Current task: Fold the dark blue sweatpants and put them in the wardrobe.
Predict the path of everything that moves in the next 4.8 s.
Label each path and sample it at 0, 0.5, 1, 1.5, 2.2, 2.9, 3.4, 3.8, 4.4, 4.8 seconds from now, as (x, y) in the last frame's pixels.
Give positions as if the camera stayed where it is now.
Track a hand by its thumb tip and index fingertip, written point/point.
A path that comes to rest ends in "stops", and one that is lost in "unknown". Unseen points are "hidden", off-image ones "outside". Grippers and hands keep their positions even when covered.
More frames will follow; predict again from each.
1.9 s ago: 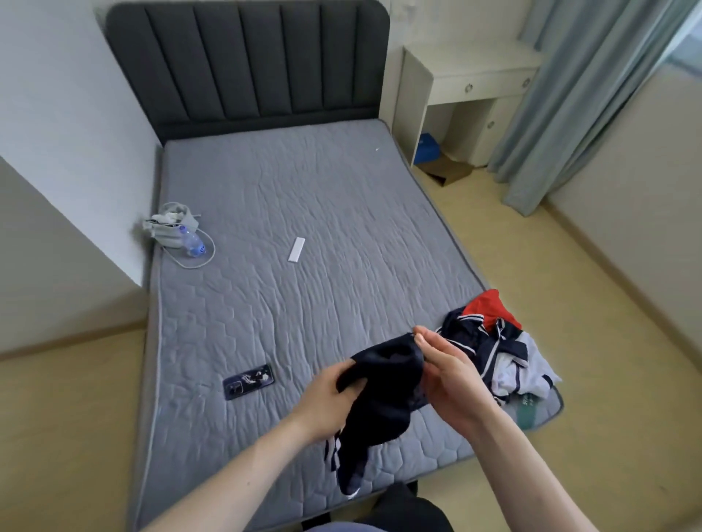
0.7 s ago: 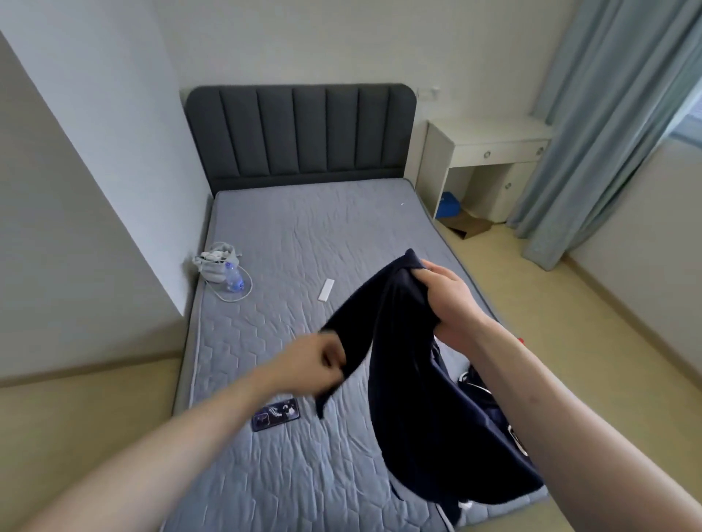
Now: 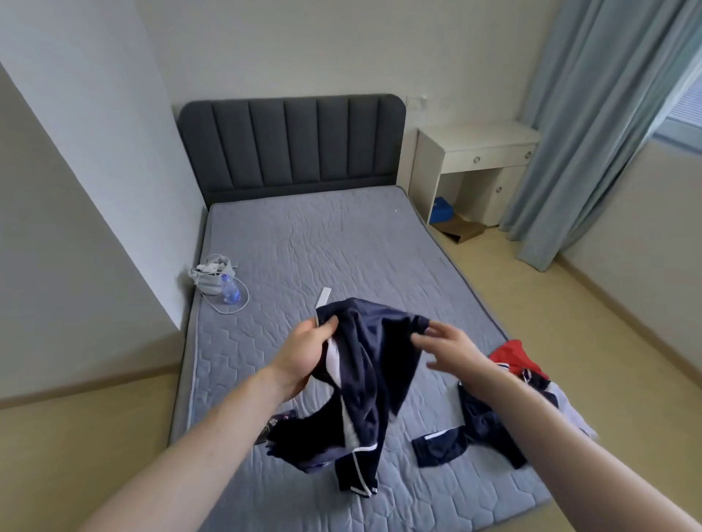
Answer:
dark blue sweatpants with white stripes: (356, 389) (361, 380) (365, 398) (370, 406) (351, 410) (368, 222) (389, 167) (380, 314) (365, 418) (365, 428)
left hand: (337, 323)/(352, 327) (368, 322)/(374, 334) (302, 357)/(278, 337) (334, 348)/(325, 356) (322, 363)/(301, 380) (329, 116)/(319, 133) (331, 122)/(320, 126) (326, 342)/(325, 341) (333, 512)/(343, 507) outside
right hand: (408, 337)/(414, 327) (358, 397)/(361, 399) (391, 340)/(393, 349) (374, 357)/(380, 340) (425, 388)/(427, 390) (437, 124)/(432, 131) (456, 121)/(438, 119) (429, 329)/(415, 327) (426, 513)/(415, 506) outside

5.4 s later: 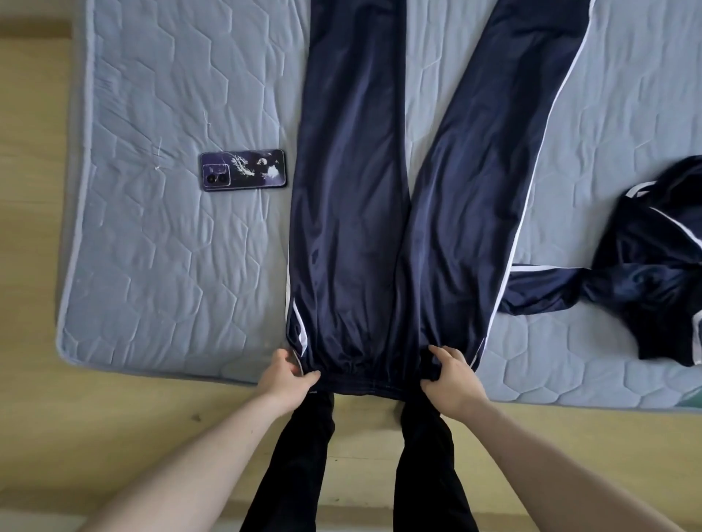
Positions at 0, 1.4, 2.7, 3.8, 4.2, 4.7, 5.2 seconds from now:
dark blue sweatpants with white stripes: (400, 219) (460, 215) (486, 191) (473, 111) (478, 110) (493, 87) (489, 112)
left hand: (318, 371)/(292, 358) (461, 373)/(460, 367) (485, 168)/(495, 158) (419, 135)/(346, 73) (428, 124)/(348, 69) stops
right hand: (426, 381)/(431, 344) (505, 343)/(494, 333) (505, 286)/(511, 288) (547, 66)/(533, 75) (518, 80)/(530, 46) outside (546, 26)/(557, 32)

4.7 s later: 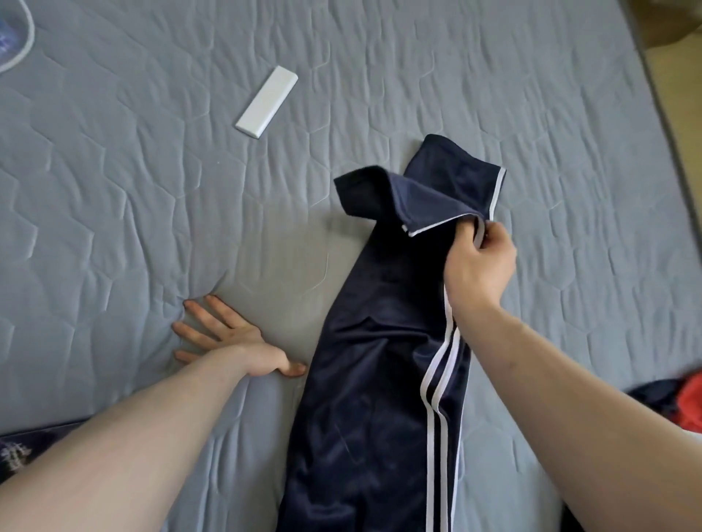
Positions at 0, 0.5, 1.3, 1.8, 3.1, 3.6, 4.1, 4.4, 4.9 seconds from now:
dark blue sweatpants with white stripes: (389, 340) (395, 345) (395, 380) (386, 429) (388, 509) (382, 515) outside outside (448, 497)
left hand: (317, 367)/(201, 298) (320, 369)/(203, 299) (315, 371)/(205, 298) (313, 373)/(213, 315) outside outside outside outside (358, 495)/(390, 501)
right hand: (471, 221)/(468, 245) (446, 251)/(460, 255) (478, 363)/(463, 382) (447, 415)/(453, 427) outside outside outside outside outside/(511, 518)

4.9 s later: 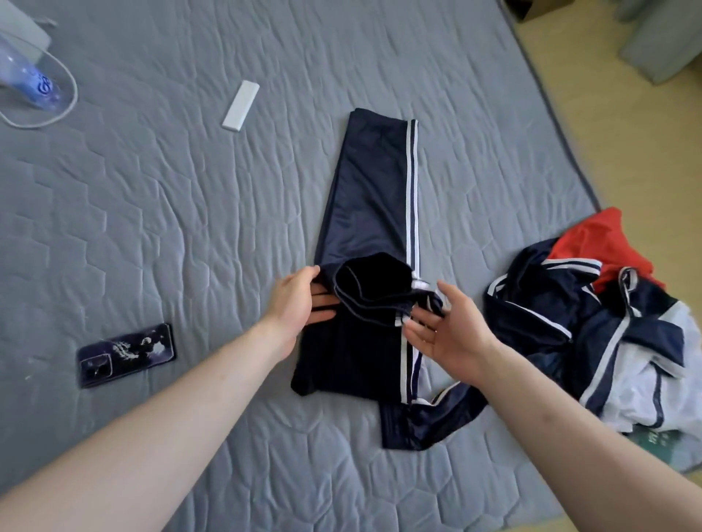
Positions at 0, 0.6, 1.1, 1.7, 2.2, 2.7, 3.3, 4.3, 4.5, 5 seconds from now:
dark blue sweatpants with white stripes: (367, 274) (366, 260) (363, 285) (348, 434) (348, 402) (359, 338) (353, 320) (326, 388) (324, 389) outside
left hand: (316, 270)/(334, 274) (322, 320)/(298, 302) (310, 380)/(306, 383) outside (287, 443)/(292, 453) (315, 285)/(311, 290) (334, 330)/(303, 328) (282, 368)/(251, 357) (292, 375)/(278, 367) outside
right hand: (434, 284)/(415, 296) (392, 327)/(427, 315) (385, 401)/(387, 398) outside (425, 448)/(418, 449) (423, 295)/(420, 297) (388, 337)/(425, 343) (358, 370)/(386, 370) (356, 372)/(369, 367) (359, 505)/(369, 474)

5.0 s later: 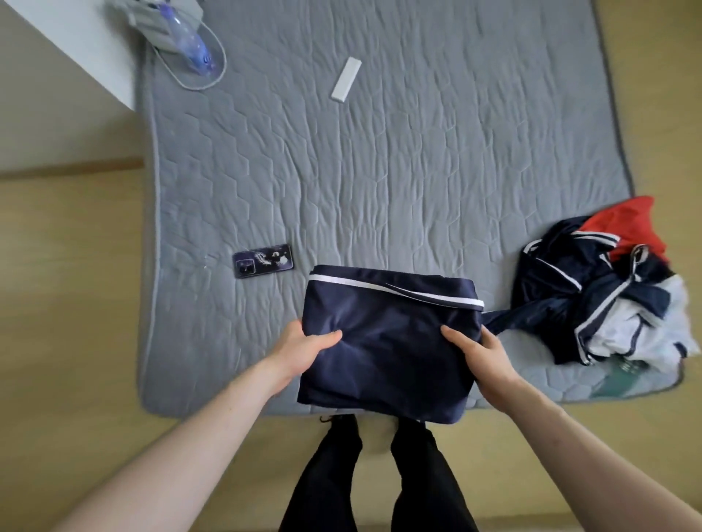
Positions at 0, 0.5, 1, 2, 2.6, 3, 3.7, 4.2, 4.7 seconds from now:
dark blue sweatpants with white stripes: (389, 343) outside hidden hidden hidden hidden hidden hidden hidden
left hand: (342, 337)/(338, 332) (141, 520)/(145, 496) unknown
right hand: (441, 328)/(444, 321) (395, 391)/(397, 363) unknown

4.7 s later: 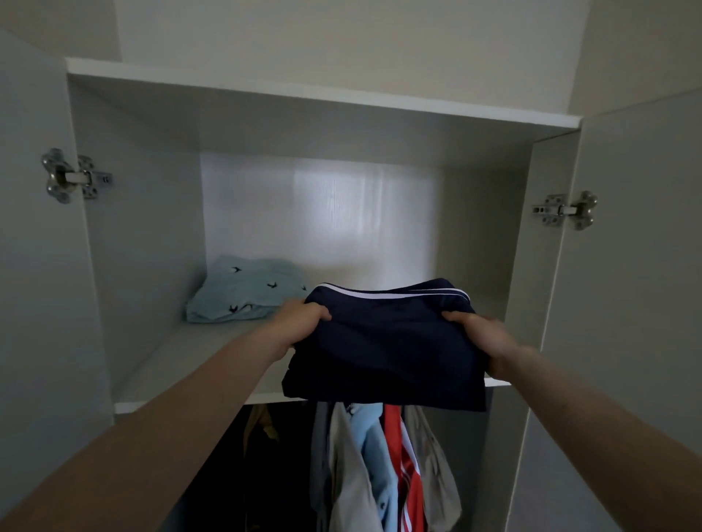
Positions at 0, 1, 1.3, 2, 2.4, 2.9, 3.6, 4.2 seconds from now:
dark blue sweatpants with white stripes: (389, 343) (359, 330) (365, 326) (363, 299) (358, 293) (359, 292) (351, 291) hidden
left hand: (333, 319)/(332, 317) (349, 351)/(342, 331) (349, 359)/(347, 339) (355, 320)/(350, 313) (347, 312)/(341, 306) (333, 309)/(333, 301) (361, 329)/(358, 306) outside
right hand: (441, 317)/(443, 322) (388, 343)/(391, 321) (380, 344)/(385, 333) (377, 315)/(380, 307) (369, 305)/(370, 298) (370, 303)/(377, 290) (386, 337)/(401, 318) outside

